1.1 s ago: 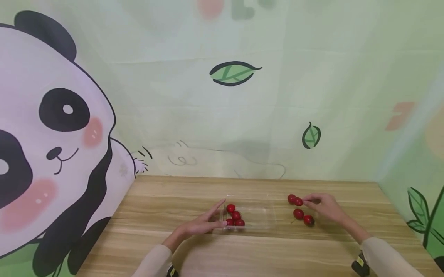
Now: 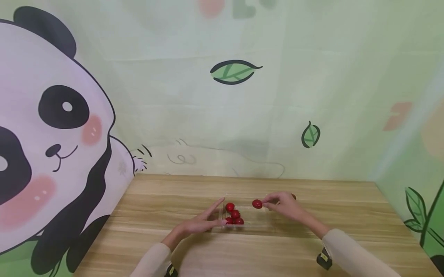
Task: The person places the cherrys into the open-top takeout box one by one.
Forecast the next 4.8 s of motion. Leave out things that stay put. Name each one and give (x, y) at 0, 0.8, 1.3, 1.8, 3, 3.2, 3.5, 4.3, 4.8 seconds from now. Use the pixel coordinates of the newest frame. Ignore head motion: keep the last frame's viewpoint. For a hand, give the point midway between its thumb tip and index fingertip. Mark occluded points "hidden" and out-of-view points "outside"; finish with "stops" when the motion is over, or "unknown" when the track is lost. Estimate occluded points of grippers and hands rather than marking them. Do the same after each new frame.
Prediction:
red cherry: (257, 204) (241, 204) stops
right hand: (257, 199) (242, 200) (241, 200) (262, 187) (288, 195) (288, 195) (286, 197) (287, 195) (284, 194)

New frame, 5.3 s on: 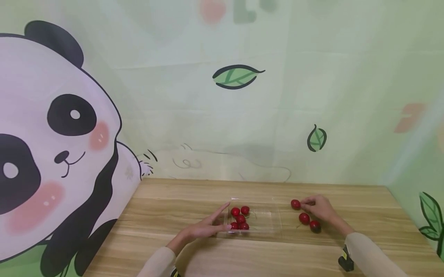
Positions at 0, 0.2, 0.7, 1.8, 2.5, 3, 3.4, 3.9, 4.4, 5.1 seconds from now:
red cherry: (296, 205) (296, 204) (294, 203) (255, 216) (250, 221) stops
right hand: (292, 200) (292, 200) (291, 199) (255, 208) (251, 214) (260, 203) (299, 204) (306, 214) (308, 219) (309, 220)

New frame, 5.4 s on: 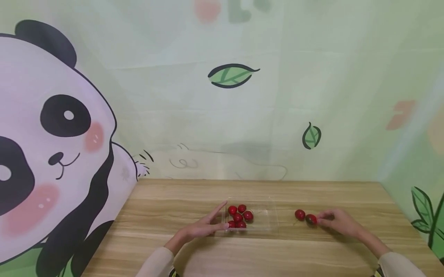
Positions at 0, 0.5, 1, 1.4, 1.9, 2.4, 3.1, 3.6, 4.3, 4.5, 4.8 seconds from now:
red cherry with dark patch: (312, 219) (297, 211) (269, 210) (254, 220) (253, 223) (256, 225) stops
right hand: (306, 215) (293, 208) (268, 206) (254, 213) (253, 217) (255, 214) (290, 215) (293, 211) stops

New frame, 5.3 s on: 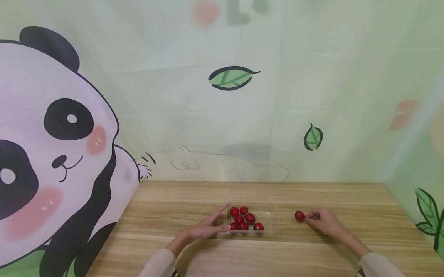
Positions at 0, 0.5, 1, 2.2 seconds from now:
red cherry: (300, 216) (300, 220) (293, 211) (256, 207)
right hand: (296, 214) (296, 213) (290, 205) (256, 201)

